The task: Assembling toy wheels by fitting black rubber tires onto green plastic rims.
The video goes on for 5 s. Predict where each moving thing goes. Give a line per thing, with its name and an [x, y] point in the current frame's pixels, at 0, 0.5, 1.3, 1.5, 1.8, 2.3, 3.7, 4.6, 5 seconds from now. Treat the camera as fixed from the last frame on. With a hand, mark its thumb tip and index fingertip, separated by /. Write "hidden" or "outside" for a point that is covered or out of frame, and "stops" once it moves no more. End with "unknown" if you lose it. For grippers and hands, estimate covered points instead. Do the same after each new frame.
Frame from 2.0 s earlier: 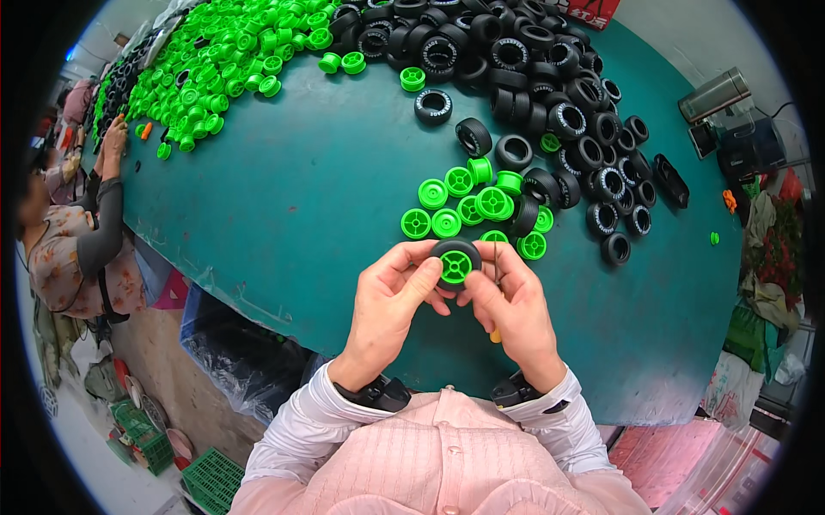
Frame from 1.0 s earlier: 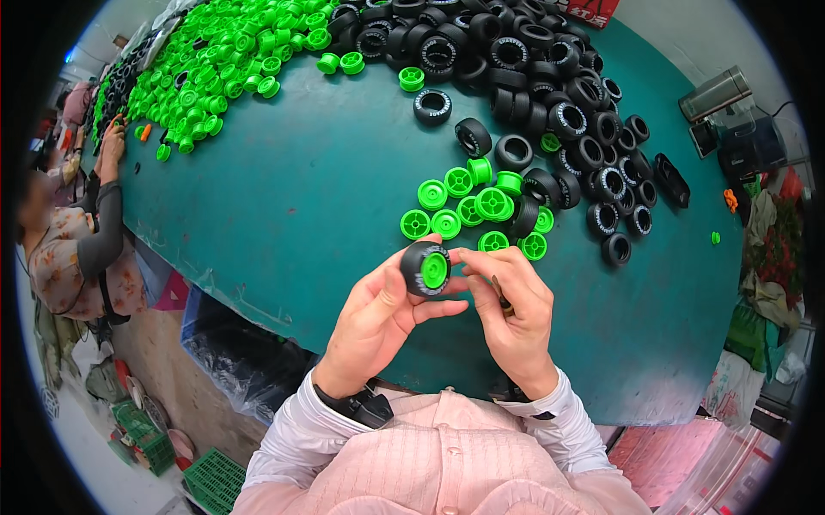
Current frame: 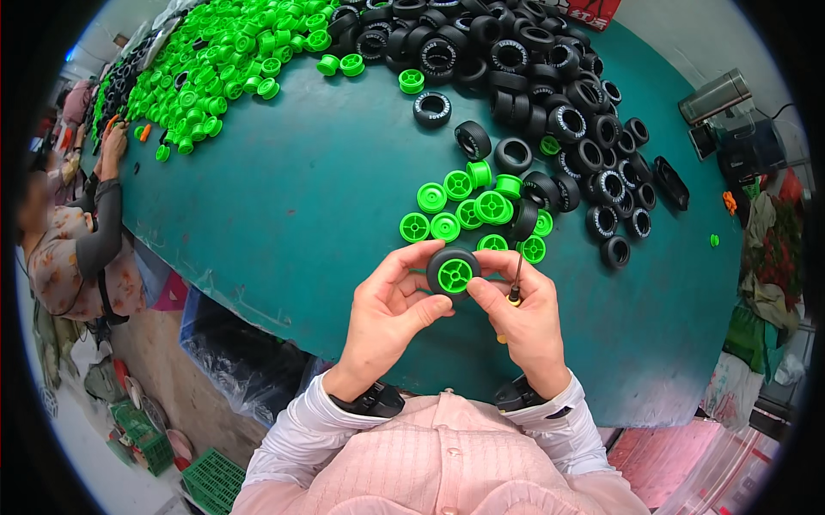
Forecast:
assembled toy wheel, black tire on green rim: [454, 272] [453, 276] [456, 281] [453, 282] [456, 272] [322, 240] [253, 249] stops
black rubber tire: [522, 220] [522, 220] [522, 220] [522, 220] [522, 220] [522, 220] [522, 220] [447, 284] [457, 276]
green plastic rim: [414, 227] [414, 227] [414, 227] [414, 227] [414, 227] [414, 227] [516, 269] [487, 288] [477, 294]
small yellow-handled screwdriver: [513, 297] [503, 296] [499, 304] [497, 301] [500, 294] [532, 366] [550, 305] [527, 313] [523, 319]
left hand: [445, 293]/[441, 246] [451, 280]/[452, 259] [455, 280]/[462, 266] [451, 280]/[458, 262] [450, 279]/[452, 253] [325, 247]/[316, 216] [475, 232]/[491, 182] [440, 268]/[450, 245] [446, 277]/[457, 246]
right hand: [470, 284]/[473, 260] [456, 285]/[468, 275] [455, 282]/[467, 277] [456, 280]/[467, 278] [460, 276]/[462, 273] [617, 339]/[579, 366] [510, 290]/[528, 254] [467, 309]/[490, 270] [465, 315]/[483, 274]

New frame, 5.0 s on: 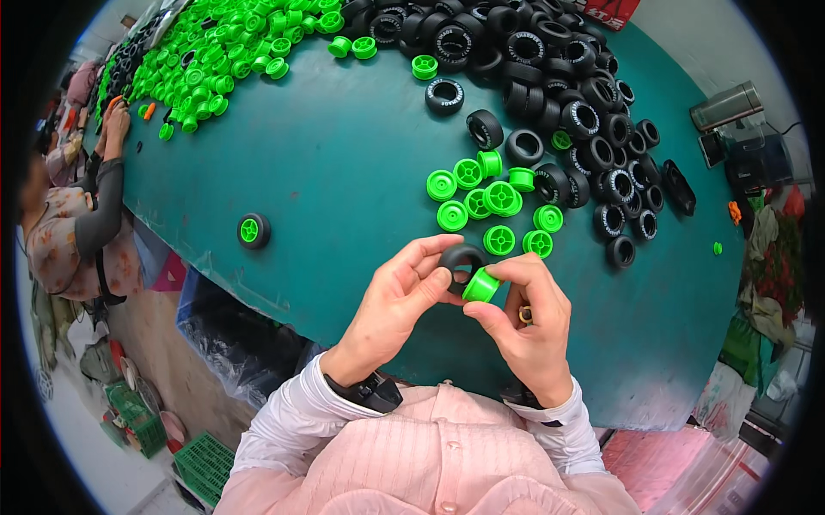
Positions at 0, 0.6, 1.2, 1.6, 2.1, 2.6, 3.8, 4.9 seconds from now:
black rubber tire: [462, 267] [450, 270] [452, 279] [449, 280] [458, 275] [477, 264] [487, 252] [492, 271]
green plastic rim: [481, 286] [469, 285] [465, 291] [457, 290] [460, 284] [477, 270] hidden [489, 286]
small yellow-handled screwdriver: [526, 314] [519, 305] [513, 297] [497, 297] [513, 299] [523, 290] hidden hidden
left hand: [451, 267]/[462, 236] [460, 282]/[469, 247] [460, 295]/[471, 262] [462, 300]/[467, 261] [459, 287]/[456, 237] [467, 281]/[465, 229] [482, 264]/[467, 242] [485, 270]/[477, 262]
right hand: [468, 307]/[488, 266] [463, 304]/[473, 254] [457, 312]/[471, 264] [451, 308]/[472, 263] [465, 301]/[474, 265] [485, 280]/[486, 246] [499, 250]/[486, 241] [494, 267]/[499, 259]

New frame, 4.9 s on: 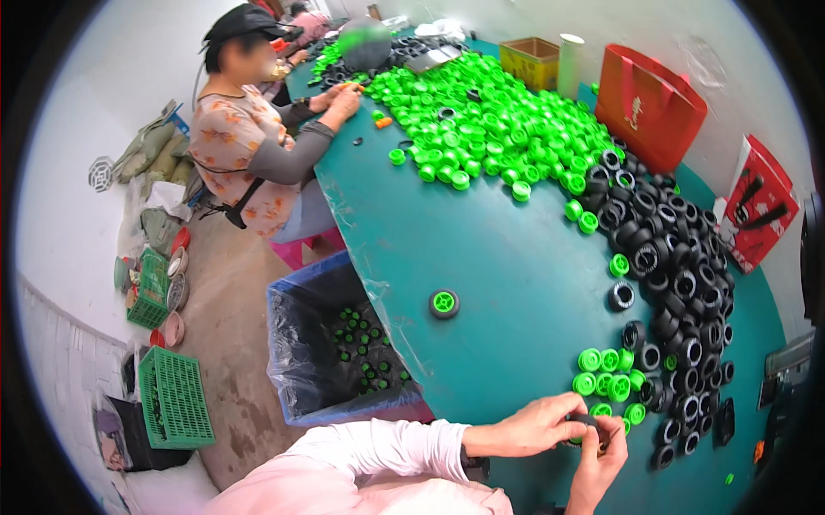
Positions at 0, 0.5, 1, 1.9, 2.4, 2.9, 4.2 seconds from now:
black rubber tire: [585, 430] [568, 416] stops
green plastic rim: [579, 439] [565, 426] [568, 421] [574, 429] [570, 422] stops
left hand: [584, 427]/[579, 420] [574, 409]/[575, 411] [574, 407]/[572, 408] [573, 424]/[573, 417] [578, 407]/[573, 409] [578, 408]/[572, 409] [571, 414]/[577, 409]
right hand: [589, 428]/[594, 424] [577, 414]/[578, 411] [579, 418]/[580, 413] [585, 427]/[585, 421] [576, 420]/[584, 413] [580, 419]/[580, 413] [575, 422]/[585, 419]

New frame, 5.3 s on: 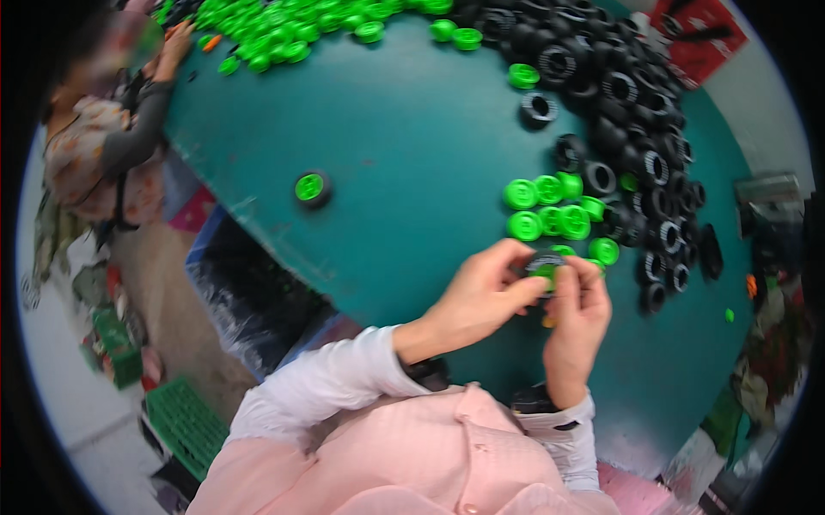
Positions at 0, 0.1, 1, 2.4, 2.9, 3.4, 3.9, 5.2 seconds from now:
black rubber tire: [547, 272] [534, 272] [537, 278] [541, 269] [535, 268] [532, 266] [529, 266] [520, 282]
green plastic rim: [545, 277] [535, 278] [538, 285] [540, 276] [534, 274] [530, 272] [528, 269] [520, 288]
small yellow-handled screwdriver: [549, 317] [552, 315] [575, 297] hidden [570, 302] [569, 305] [571, 299] [563, 305]
left hand: [543, 282]/[541, 262] [532, 281]/[533, 262] [532, 285]/[532, 264] [533, 285]/[542, 262] [535, 283]/[539, 257] [530, 275]/[535, 249] [528, 266]/[534, 245] [513, 288]/[512, 276]
right hand: [561, 270]/[560, 262] [548, 272]/[552, 263] [548, 278]/[549, 270] [543, 279]/[543, 277] [545, 274]/[550, 266] [535, 282]/[544, 272] stops

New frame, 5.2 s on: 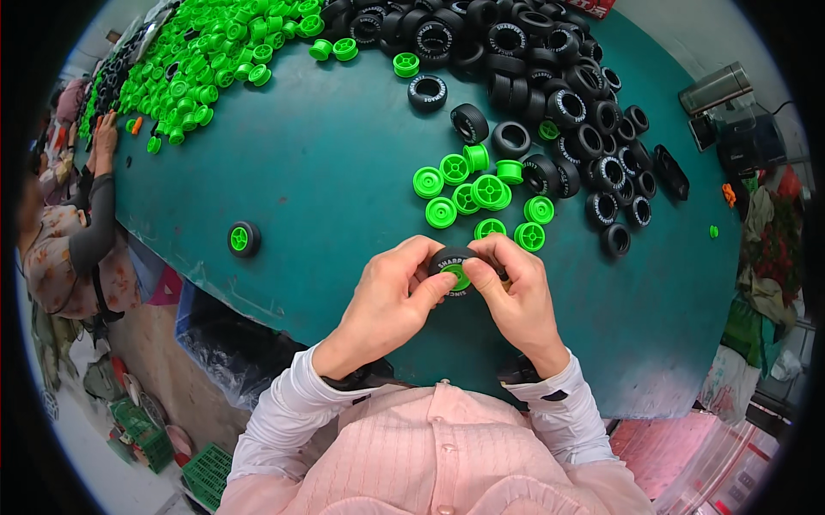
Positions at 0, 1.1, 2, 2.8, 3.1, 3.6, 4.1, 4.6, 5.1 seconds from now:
black rubber tire: [454, 270] [449, 258] [457, 255] [423, 246] [426, 249] [421, 247] [425, 240] [434, 240] [432, 241]
green plastic rim: [455, 277] [449, 260] [457, 243] [422, 249] [426, 256] [426, 258] [431, 251] stops
small yellow-handled screwdriver: [505, 281] [501, 273] hidden [476, 262] [457, 264] [452, 262] [455, 245] [461, 250] hidden
left hand: [448, 279]/[445, 267] [435, 247]/[450, 244] [443, 251]/[447, 224] [418, 237]/[430, 213] [430, 250]/[430, 216] [438, 258]/[423, 223] [441, 256]/[433, 221] [449, 251]/[441, 216] [446, 248]/[437, 215]
right hand: [466, 264]/[474, 259] [467, 264]/[463, 255] [455, 273]/[477, 242] [478, 258]/[473, 254] [460, 271]/[460, 267] [461, 272]/[446, 283] [463, 254]/[461, 257] [467, 255]/[461, 268] [458, 259]/[463, 265]

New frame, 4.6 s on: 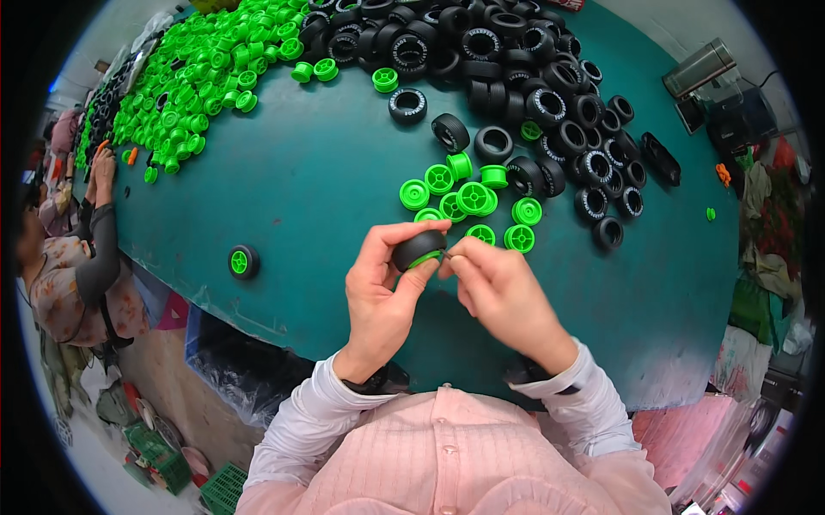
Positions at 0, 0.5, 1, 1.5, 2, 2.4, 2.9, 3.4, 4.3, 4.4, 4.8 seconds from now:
black rubber tire: [419, 250] [418, 251] [430, 247] [430, 260] [429, 281] [444, 263] [437, 249] [440, 240] [436, 250] [439, 242] [432, 248]
green plastic rim: [424, 260] [423, 259] [436, 254] [434, 266] [434, 290] [449, 271] [442, 257] [445, 245] [440, 256] [446, 250] [438, 255]
left hand: [434, 259]/[424, 227] [432, 256]/[421, 225] [439, 256]/[431, 223] [437, 264]/[429, 234] [438, 290]/[438, 255] [451, 273]/[451, 241] [448, 261]/[449, 233] [446, 252]/[443, 210] [442, 262]/[447, 218] [444, 258]/[445, 210] [441, 257]/[445, 221]
right hand: [453, 261]/[449, 275] [445, 266]/[450, 271] [459, 262]/[458, 230] [453, 273]/[448, 242] [459, 295]/[455, 263] [469, 277]/[463, 254] [462, 264]/[461, 227] [462, 253]/[463, 218] [455, 265]/[456, 225] [458, 261]/[464, 217] [456, 263]/[460, 219]

